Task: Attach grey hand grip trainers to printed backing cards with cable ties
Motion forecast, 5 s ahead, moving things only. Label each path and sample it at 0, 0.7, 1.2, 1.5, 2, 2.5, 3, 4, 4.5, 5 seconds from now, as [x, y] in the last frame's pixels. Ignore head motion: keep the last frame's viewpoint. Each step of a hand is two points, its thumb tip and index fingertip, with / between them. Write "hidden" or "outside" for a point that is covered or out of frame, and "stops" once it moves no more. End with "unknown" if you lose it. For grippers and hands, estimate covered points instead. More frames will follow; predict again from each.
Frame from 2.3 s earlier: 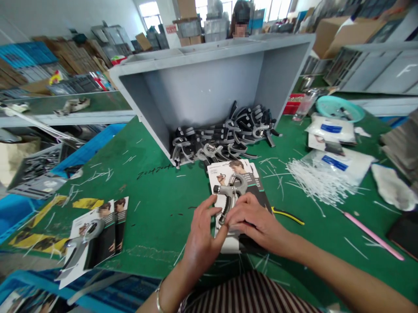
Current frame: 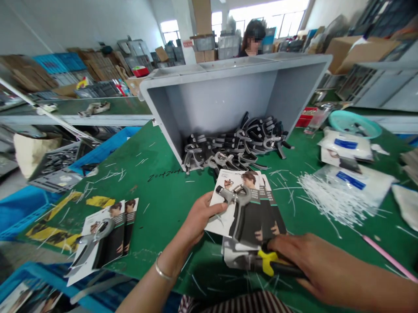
grey grip trainer on backing card: [237, 207] [229, 204] [158, 214] [86, 224] stops
yellow and black cutting pliers: [268, 259] [235, 259] [328, 225] [290, 224] [297, 223] stops
printed backing card: [269, 213] [269, 213] [269, 213] [269, 213] [251, 208] [263, 203] [249, 204] [250, 204] [245, 206] [222, 213]
white cable tie: hidden hidden hidden hidden hidden [283, 188] [246, 198] [263, 199] [257, 180] [244, 193]
left hand: [229, 205]/[228, 195] [218, 209]/[214, 196] unknown
right hand: [280, 268]/[271, 260] [241, 262]/[229, 269] [299, 234]/[294, 225] [282, 224]/[286, 211] [292, 185]/[293, 182] [289, 186]/[287, 189] [254, 194]/[248, 195] [267, 189]/[264, 196] [254, 181]/[254, 181] [236, 193]/[232, 196]

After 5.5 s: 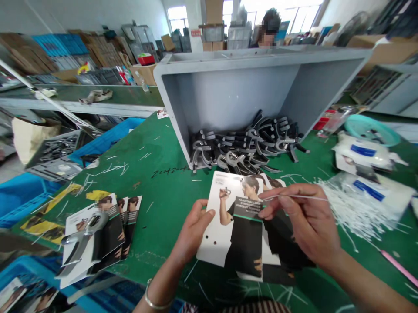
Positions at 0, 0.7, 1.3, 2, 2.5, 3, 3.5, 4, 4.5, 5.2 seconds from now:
printed backing card: [235, 222] [234, 221] [247, 217] [256, 229] [256, 244] [246, 207] [239, 204] [244, 206] [241, 202] [243, 212]
white cable tie: [293, 197] [252, 207] [259, 204] [253, 207] [253, 214] [252, 202] hidden hidden hidden [249, 210]
left hand: [220, 207]/[218, 204] [213, 207]/[218, 208] [243, 216]/[243, 204] [239, 235]/[250, 226] [241, 253]/[259, 246] [240, 219]/[244, 219] unknown
right hand: [279, 197]/[274, 195] [246, 205]/[239, 203] [251, 205]/[248, 208] [257, 205]/[254, 205] [259, 213]/[255, 214] [259, 202]/[255, 203] [253, 203]/[245, 196] [256, 205]/[248, 193] [253, 207]/[246, 195] [252, 212]/[251, 215]

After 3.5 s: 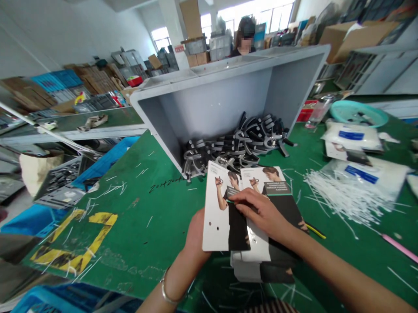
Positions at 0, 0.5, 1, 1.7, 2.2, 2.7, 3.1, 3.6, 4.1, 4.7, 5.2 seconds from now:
printed backing card: [226, 209] [231, 210] [227, 206] [228, 216] [232, 223] [240, 239] [256, 289] [267, 312] outside [305, 277] [268, 207]
white cable tie: hidden hidden hidden [233, 213] [234, 219] [239, 226] [244, 266] outside outside outside hidden
right hand: [239, 206]/[231, 200] [241, 207]/[232, 197] [238, 210]/[230, 200] [237, 215]/[236, 218] [238, 222]/[237, 219] [241, 228]/[236, 221] [255, 274]/[246, 252] outside/[278, 294] outside/[277, 299] [350, 307]/[313, 269] [303, 196]/[303, 198]

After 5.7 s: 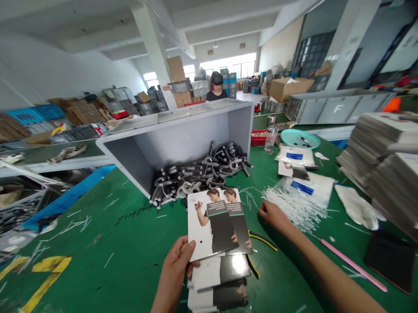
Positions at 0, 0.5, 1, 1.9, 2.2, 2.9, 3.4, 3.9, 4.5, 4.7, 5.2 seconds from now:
printed backing card: [211, 223] [211, 224] [203, 238] [204, 245] [205, 246] [201, 249] [203, 250] [199, 251] stops
white cable tie: hidden [249, 216] [193, 208] [194, 218] [187, 224] [184, 226] [181, 229] [183, 225] [182, 233] stops
left hand: [198, 241]/[198, 241] [195, 240]/[199, 240] [176, 236]/[181, 237] [175, 229]/[184, 228] [183, 237]/[185, 233] [181, 251]/[188, 242] [183, 244]/[190, 239] [181, 240]/[186, 233] stops
right hand: [256, 209]/[257, 210] [248, 210]/[248, 214] [187, 213]/[190, 215] [188, 221]/[188, 221] [183, 228]/[183, 230] [184, 228]/[183, 230] [184, 228]/[183, 230] [188, 224]/[186, 224] [187, 232]/[179, 234] stops

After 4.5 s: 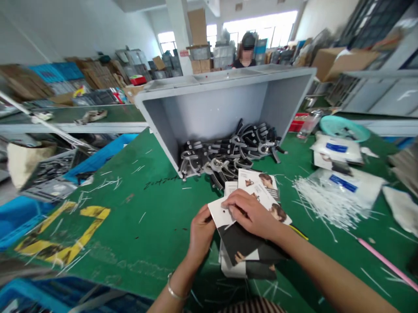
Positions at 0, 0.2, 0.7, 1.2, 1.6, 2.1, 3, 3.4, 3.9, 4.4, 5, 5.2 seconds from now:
printed backing card: [239, 228] [237, 227] [237, 230] [237, 230] [239, 233] [239, 203] [256, 214] stops
white cable tie: [229, 209] [227, 210] [227, 209] [227, 210] [221, 210] [214, 211] [240, 229] hidden hidden hidden hidden hidden
grey hand grip trainer: hidden hidden hidden hidden hidden hidden [286, 153] [263, 207] [253, 215] [253, 210] [252, 215] [251, 212]
left hand: [222, 215]/[225, 206] [222, 216]/[226, 208] [222, 216]/[226, 207] [222, 216]/[224, 207] [212, 207]/[213, 206] [220, 213]/[220, 210] [215, 220]/[214, 215] [264, 228]/[240, 189] [237, 204]/[239, 193] [241, 202]/[242, 199] [249, 200]/[250, 201] [248, 196]/[250, 197]
right hand: [232, 209]/[224, 209] [231, 207]/[224, 208] [231, 208]/[224, 209] [230, 208]/[224, 209] [224, 215]/[222, 216] [285, 188]/[278, 185] [288, 151]/[283, 156] [274, 228]/[267, 212] [278, 227]/[276, 214] [264, 210]/[261, 204] [256, 209]/[256, 211] [254, 200]/[253, 203]

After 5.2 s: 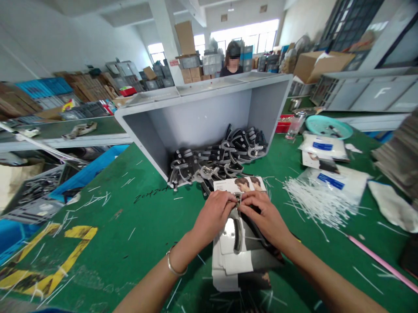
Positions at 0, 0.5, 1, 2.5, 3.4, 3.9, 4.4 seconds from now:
grey hand grip trainer: [238, 221] [238, 217] [238, 218] [236, 216] [233, 211] [235, 211] [237, 210]
left hand: [235, 204]/[238, 205] [236, 204]/[239, 201] [235, 204]/[238, 203] [238, 215]/[240, 220] unknown
right hand: [241, 208]/[241, 211] [241, 214]/[242, 221] [241, 215]/[241, 220] [241, 205]/[236, 200] [236, 239]/[238, 240] unknown

